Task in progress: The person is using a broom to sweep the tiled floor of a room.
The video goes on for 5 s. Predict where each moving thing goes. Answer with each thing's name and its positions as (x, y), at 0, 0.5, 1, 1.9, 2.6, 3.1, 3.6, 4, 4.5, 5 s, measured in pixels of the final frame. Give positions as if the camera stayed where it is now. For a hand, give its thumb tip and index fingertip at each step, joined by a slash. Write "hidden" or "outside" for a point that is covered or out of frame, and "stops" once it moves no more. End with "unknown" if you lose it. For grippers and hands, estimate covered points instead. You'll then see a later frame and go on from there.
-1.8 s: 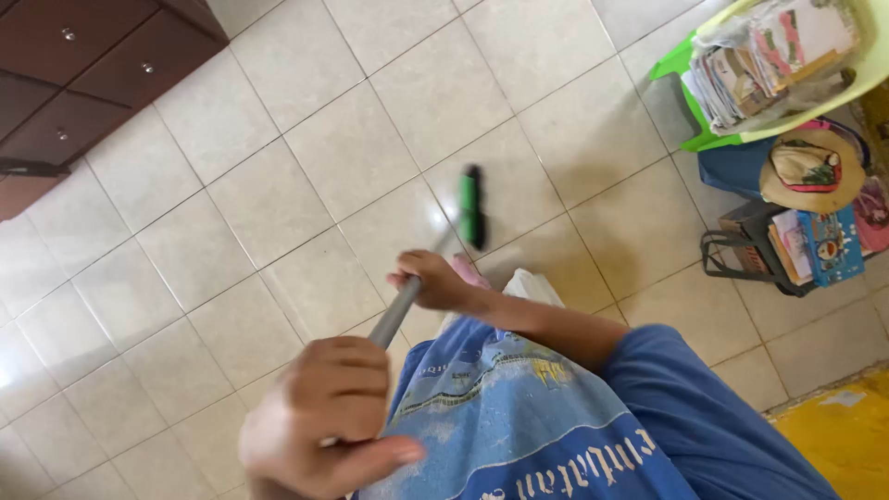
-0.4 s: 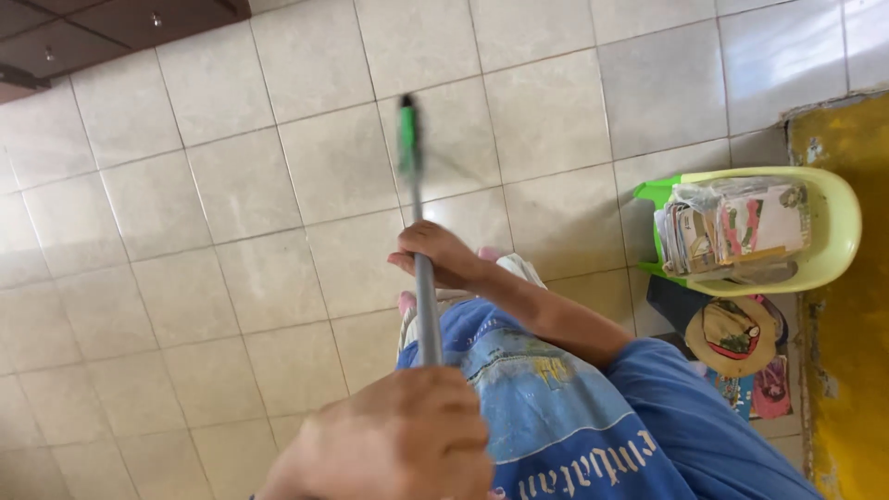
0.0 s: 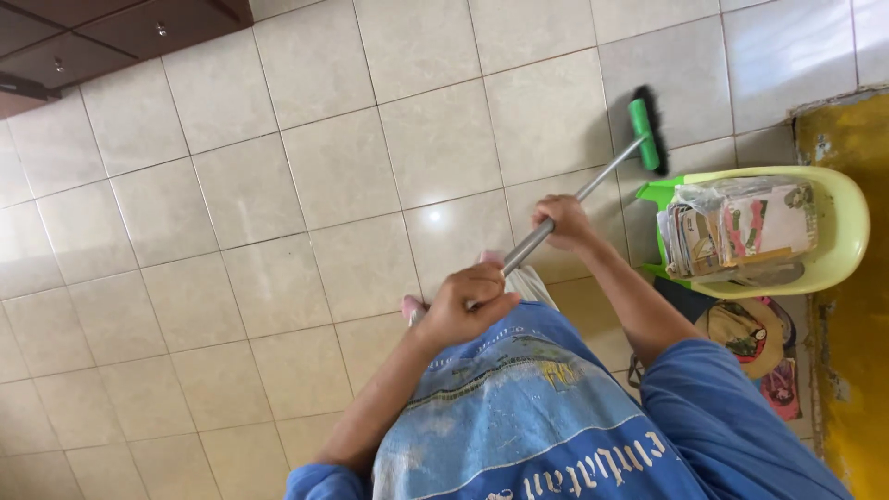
green broom with gray handle: (581, 196) (388, 220) (530, 171) (461, 11) outside outside outside outside outside outside
left hand: (514, 303)/(479, 311) (535, 365)/(496, 365) (419, 251)/(390, 263) (332, 133)/(268, 132) outside outside outside outside outside outside
right hand: (528, 221)/(538, 223) (379, 248)/(397, 245) (478, 195)/(490, 199) (430, 85)/(445, 91) outside (329, 1)/outside outside outside outside outside

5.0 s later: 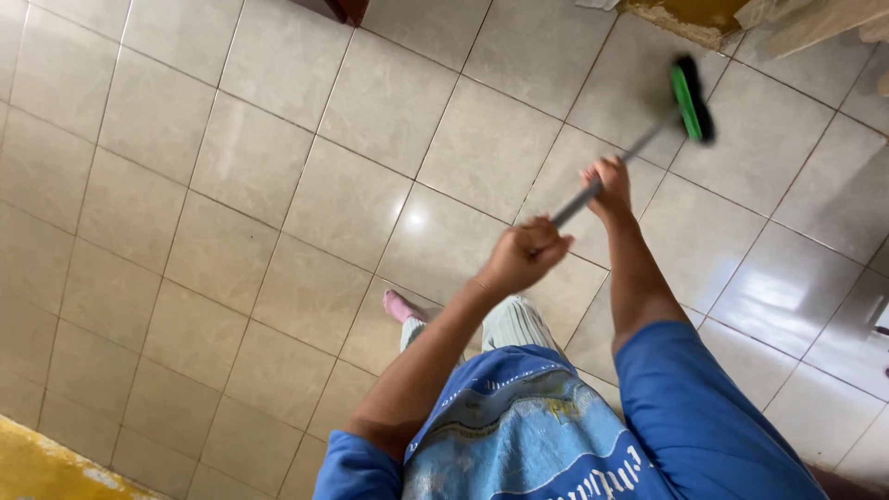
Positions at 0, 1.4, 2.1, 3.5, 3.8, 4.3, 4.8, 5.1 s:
green broom with gray handle: (622, 158) (360, 327) (637, 393) (840, 419) outside outside outside (792, 122)
left hand: (571, 248)/(551, 260) outside outside outside/(856, 436) outside outside outside outside/(863, 276)
right hand: (582, 173)/(593, 177) (342, 332)/(348, 330) (554, 361)/(566, 376) (742, 346)/(741, 360) (839, 258)/(844, 269) outside (765, 150)/(779, 157) (650, 160)/(665, 161)

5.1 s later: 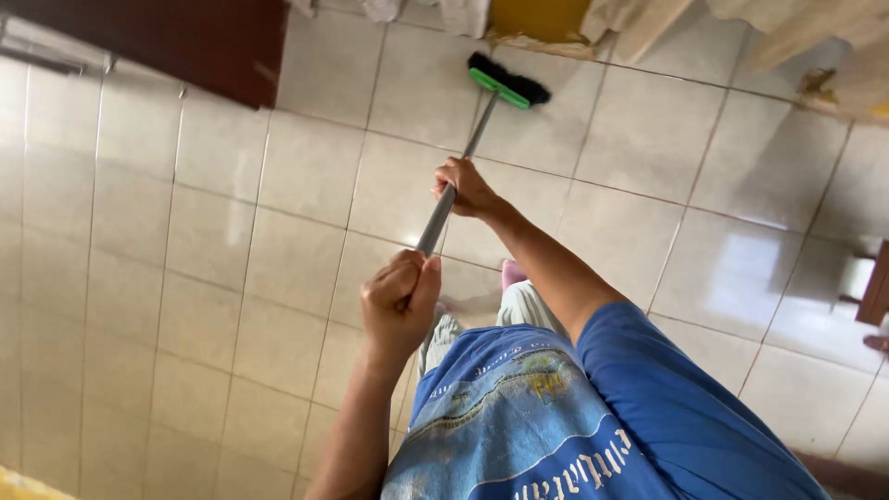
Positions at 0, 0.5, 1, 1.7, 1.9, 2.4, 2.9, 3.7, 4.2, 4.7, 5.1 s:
green broom with gray handle: (467, 156) (229, 276) (310, 317) (50, 241) (197, 203) (159, 66) (73, 81) (92, 148) outside (62, 291) (18, 252)
left hand: (432, 254)/(412, 296) (272, 403)/(241, 424) (130, 415)/(142, 433) outside (37, 232)/(54, 260) (63, 137)/(79, 168) outside outside outside outside outside
right hand: (435, 193)/(447, 191) (259, 295)/(275, 288) (335, 325)/(348, 324) (165, 279)/(170, 269) (270, 203)/(281, 201) (221, 115)/(224, 108) (164, 140)/(166, 129) (202, 200)/(205, 191) (82, 203)/(87, 192) (177, 315)/(171, 310) (147, 274)/(143, 268)

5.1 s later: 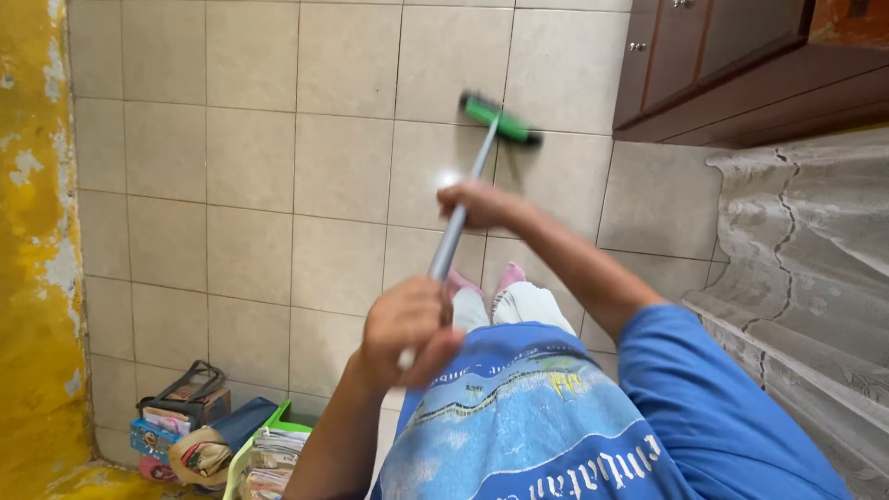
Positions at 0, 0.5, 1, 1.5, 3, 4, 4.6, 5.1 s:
green broom with gray handle: (475, 175) (330, 284) (335, 170) (219, 197) outside outside outside outside
left hand: (463, 330)/(434, 341) (242, 467)/(229, 457) (254, 300)/(247, 315) (83, 239)/(86, 267) outside outside outside outside
right hand: (445, 218)/(452, 213) (309, 339)/(324, 328) (342, 212)/(358, 207) (254, 275)/(268, 264) (334, 25)/(349, 20) (216, 84)/(228, 79) (103, 96)/(115, 88) outside

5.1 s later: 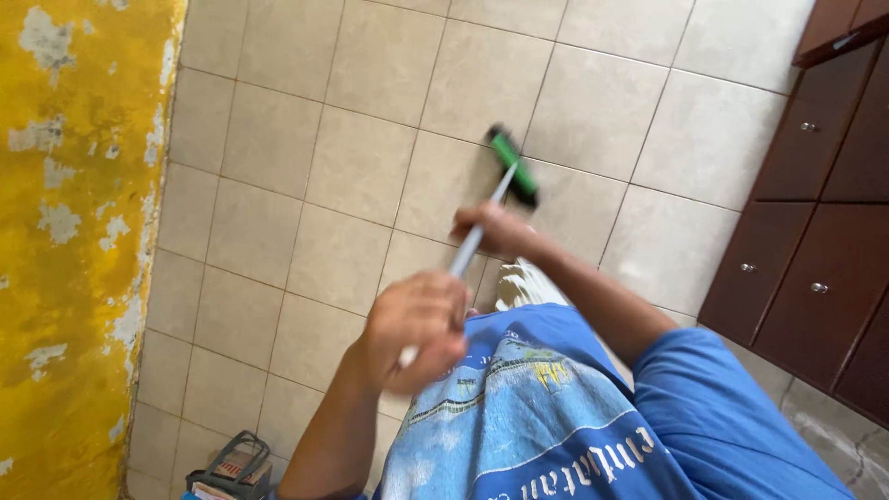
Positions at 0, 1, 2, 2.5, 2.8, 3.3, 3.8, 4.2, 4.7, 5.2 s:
green broom with gray handle: (495, 200) (578, 60) (601, 16) outside (573, 192) outside (703, 139) outside outside outside
left hand: (459, 344)/(441, 353) (623, 128)/(573, 144) (648, 42)/(613, 54) outside (600, 3)/(573, 35) outside outside/(742, 21) outside outside outside
right hand: (455, 238)/(464, 234) (509, 145)/(525, 144) (510, 108)/(527, 106) (516, 84)/(519, 74) (528, 183)/(527, 181) outside (648, 156)/(641, 160) outside (773, 74)/(770, 82) (799, 15)/(795, 24)

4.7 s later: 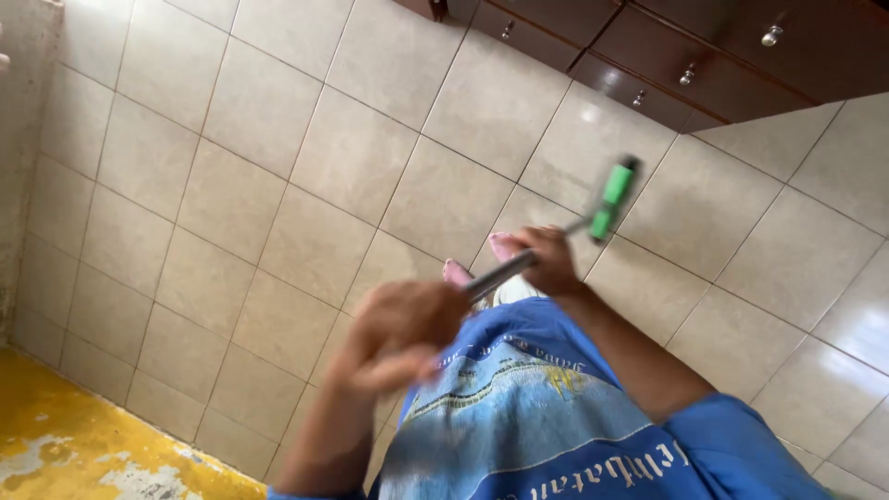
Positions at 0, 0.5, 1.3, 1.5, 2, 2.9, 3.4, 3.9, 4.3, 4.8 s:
green broom with gray handle: (564, 232) (488, 156) (554, 261) (487, 237) (411, 217) (374, 191) (547, 284) (366, 186) (551, 261) (391, 198)
left hand: (430, 376)/(403, 364) (352, 220)/(369, 260) (428, 306)/(418, 326) (376, 356)/(335, 377) outside (484, 381)/(435, 382) (448, 359)/(406, 371) (474, 371)/(434, 371) (433, 352)/(397, 362) (445, 360)/(397, 370)
right hand: (497, 249)/(502, 246) (443, 175)/(449, 176) (502, 266)/(511, 268) (442, 256)/(445, 255) (377, 258)/(391, 251) (361, 215)/(376, 211) (502, 280)/(510, 283) (357, 211)/(373, 207) (499, 268)/(504, 269) (369, 218)/(387, 217)

